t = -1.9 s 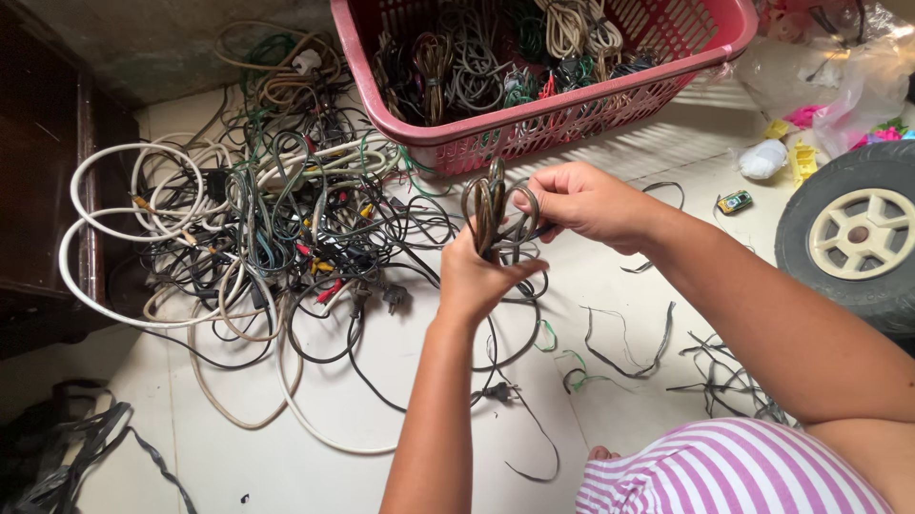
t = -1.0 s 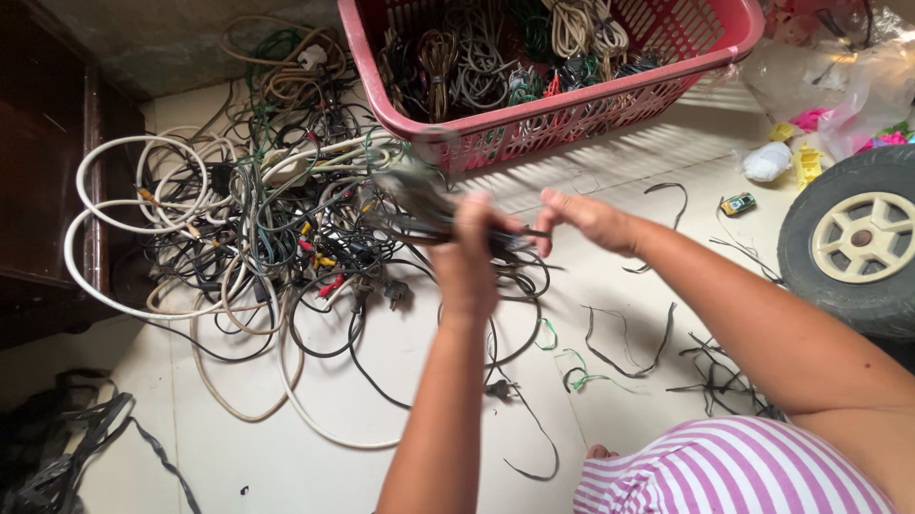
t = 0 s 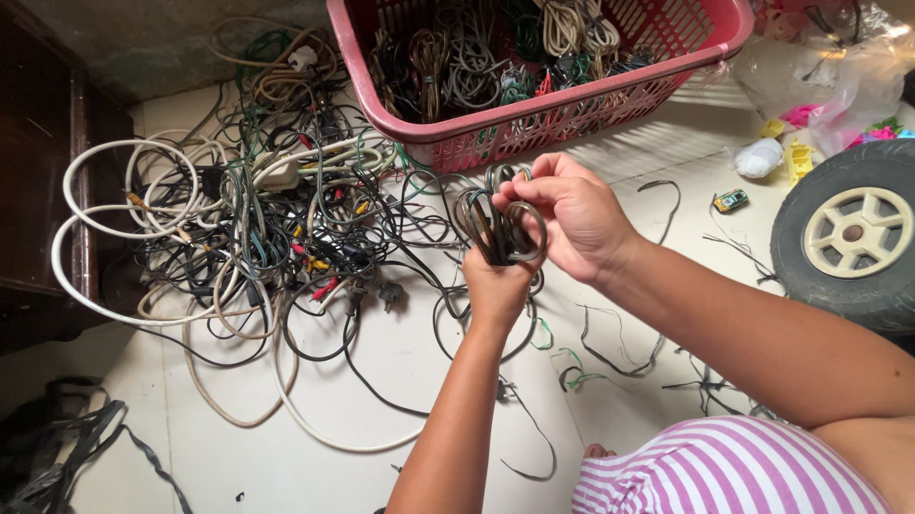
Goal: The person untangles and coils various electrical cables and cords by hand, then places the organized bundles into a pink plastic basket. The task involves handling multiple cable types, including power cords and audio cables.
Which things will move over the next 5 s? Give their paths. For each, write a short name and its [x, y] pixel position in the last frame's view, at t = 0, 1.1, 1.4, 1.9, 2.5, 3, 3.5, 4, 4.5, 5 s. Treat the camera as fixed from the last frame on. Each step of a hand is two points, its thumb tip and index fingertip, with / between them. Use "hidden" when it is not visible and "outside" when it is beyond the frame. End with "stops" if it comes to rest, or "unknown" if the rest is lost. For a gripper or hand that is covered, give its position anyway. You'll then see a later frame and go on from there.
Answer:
gray-brown coiled cable: [497, 240] [434, 224] [494, 236] [500, 234] [419, 222] [376, 220] [490, 234] [543, 233] [424, 213] [439, 210]
left hand: [544, 239]/[531, 233] [490, 240]/[463, 227] [546, 281]/[517, 221] [548, 249]/[532, 248] [451, 203]/[453, 210] [412, 205]/[409, 217] [523, 248]/[511, 241] [574, 254]/[572, 241] [470, 207]/[467, 209] [491, 215]/[469, 222]
right hand: [527, 182]/[537, 175] [550, 222]/[546, 244] [534, 189]/[542, 209] [546, 146]/[545, 178] [534, 228]/[561, 263] [568, 258]/[579, 270] [530, 190]/[544, 224] [565, 195]/[533, 196] [551, 249]/[568, 278] [539, 191]/[539, 199]

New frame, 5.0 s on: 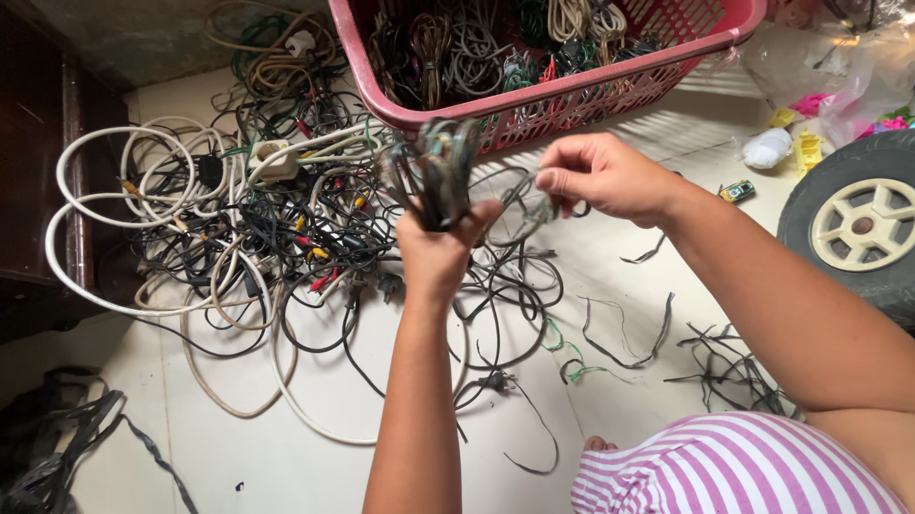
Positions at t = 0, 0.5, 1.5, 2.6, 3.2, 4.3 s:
gray-brown coiled cable: [439, 200] [463, 209] [383, 204] [389, 212] [477, 219] [501, 225]
left hand: [491, 205]/[470, 212] [513, 226]/[504, 205] [417, 200]/[416, 191] [402, 195]/[410, 202] [529, 246]/[516, 222] [552, 240]/[536, 212]
right hand: [541, 181]/[542, 189] [514, 198]/[493, 182] [576, 196]/[586, 214] [540, 253]/[543, 235] [535, 185]/[534, 185] [542, 215]/[534, 185]

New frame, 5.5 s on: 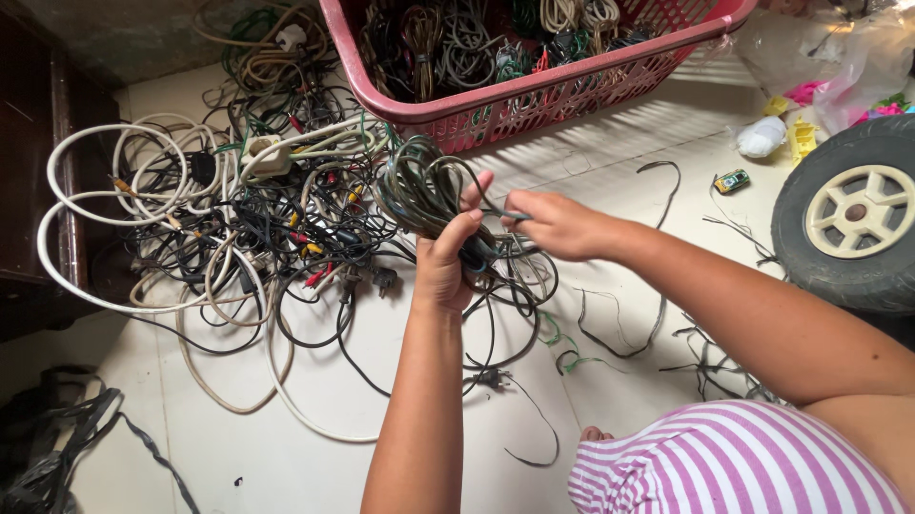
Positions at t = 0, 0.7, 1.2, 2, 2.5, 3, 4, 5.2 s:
gray-brown coiled cable: [443, 211] [374, 206] [409, 208] [493, 227] [362, 202] [464, 213] [460, 220] [423, 214]
left hand: [476, 219]/[468, 183] [392, 186]/[403, 195] [463, 215]/[444, 213] [537, 237]/[522, 206] [395, 194]/[403, 192] [517, 232]/[493, 216] [497, 218]/[491, 209] [466, 226]/[455, 215]
right hand: [514, 225]/[513, 222] [504, 270]/[507, 258] [540, 153]/[533, 138] [552, 144]/[545, 154] [528, 189]/[525, 228] [531, 114]/[544, 127] [507, 192]/[504, 205] [544, 142]/[566, 167]

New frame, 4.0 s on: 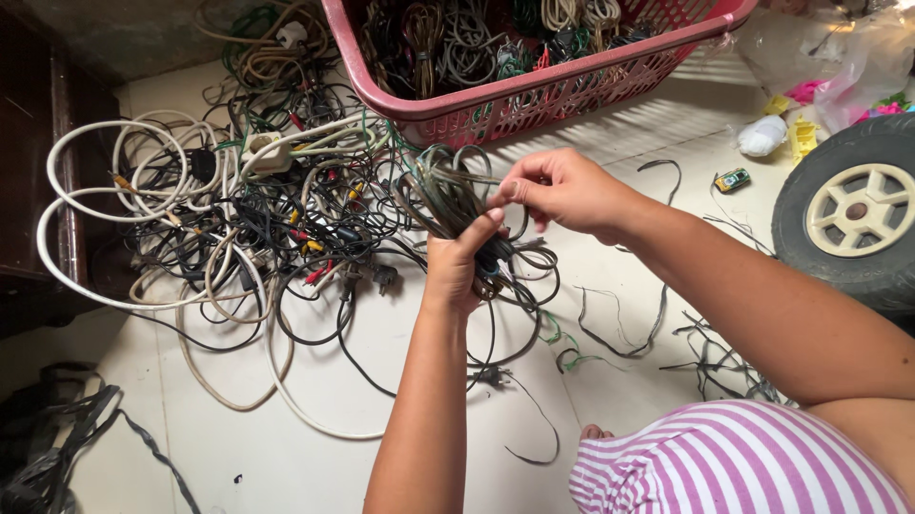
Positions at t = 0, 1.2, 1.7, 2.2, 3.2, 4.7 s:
gray-brown coiled cable: [460, 217] [423, 211] [483, 225] [517, 235] [369, 197] [330, 207]
left hand: [498, 215]/[491, 206] [466, 223]/[455, 212] [512, 238]/[506, 226] [533, 254]/[525, 222] [415, 196]/[409, 190] [364, 197]/[363, 191]
right hand: [507, 188]/[504, 202] [545, 138]/[567, 164] [511, 168]/[509, 167] [499, 196]/[519, 161] [518, 201]/[531, 243] [511, 216]/[529, 228]

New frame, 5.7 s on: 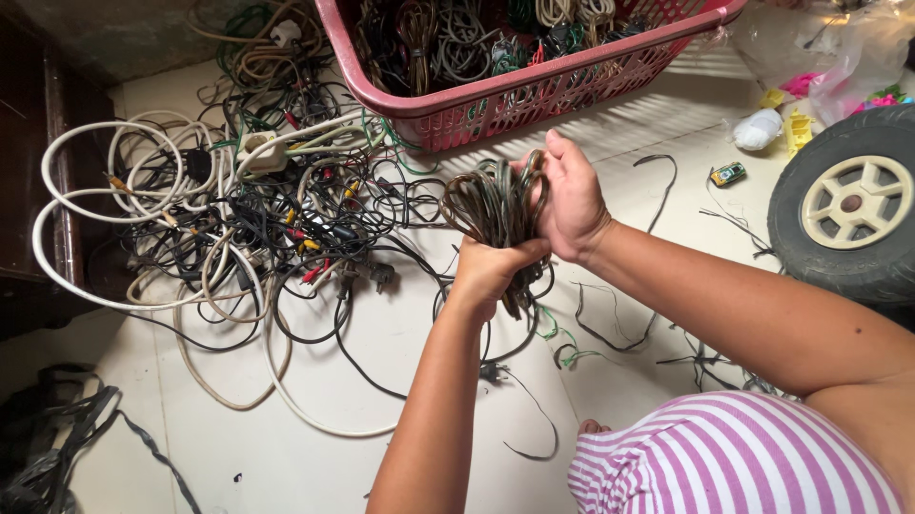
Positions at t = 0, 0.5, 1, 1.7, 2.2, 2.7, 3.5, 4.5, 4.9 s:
gray-brown coiled cable: [500, 226] [518, 223] [559, 226] [590, 250] [563, 237] [494, 226] [499, 285] [494, 290] [494, 293]
thin black tie strip: [666, 193] [666, 193] [666, 193] [655, 220] [660, 232] [554, 183] [491, 285] stops
left hand: [544, 247]/[532, 219] [535, 263]/[510, 229] [595, 263]/[574, 237] [610, 267]/[601, 263] [594, 248]/[590, 245] [532, 231]/[525, 230] [515, 302]/[485, 290] [483, 278]/[473, 276] [488, 283]/[489, 280]
right hand: [558, 132]/[523, 162] [501, 225]/[512, 159] [537, 195]/[557, 156] [632, 249]/[623, 238] [591, 225]/[593, 225] [551, 204]/[552, 202] [502, 285]/[502, 282] [494, 293]/[495, 288] [499, 288]/[491, 263]

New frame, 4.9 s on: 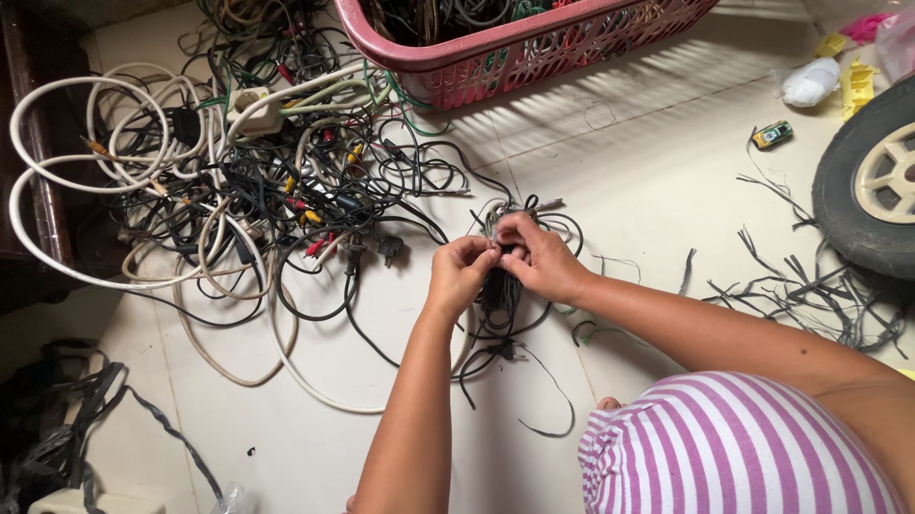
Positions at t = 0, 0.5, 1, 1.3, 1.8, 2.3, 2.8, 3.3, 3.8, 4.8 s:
gray-brown coiled cable: [502, 263] [503, 261] [506, 260] [503, 260] [503, 262] [500, 249] [514, 241] [500, 251] stops
thin black tie strip: [496, 248] [497, 247] [501, 245] [494, 246] [496, 248] [497, 248] [523, 246] [502, 244] [498, 243] [494, 243]
left hand: [495, 252]/[496, 249] [497, 248]/[489, 243] [493, 258]/[498, 239] [489, 253]/[489, 247] [495, 251]/[491, 250] [468, 235]/[473, 244] [514, 240]/[512, 240] [505, 247]/[502, 244] [496, 243]/[495, 240] [490, 239]/[489, 241]
right hand: [507, 258]/[497, 232] [502, 252]/[501, 250] [505, 248]/[505, 250] [501, 248]/[502, 249] [504, 245]/[502, 247] [531, 257]/[537, 253] [535, 246]/[538, 242] [505, 239]/[517, 239] [511, 244]/[506, 237] [503, 249]/[505, 245]

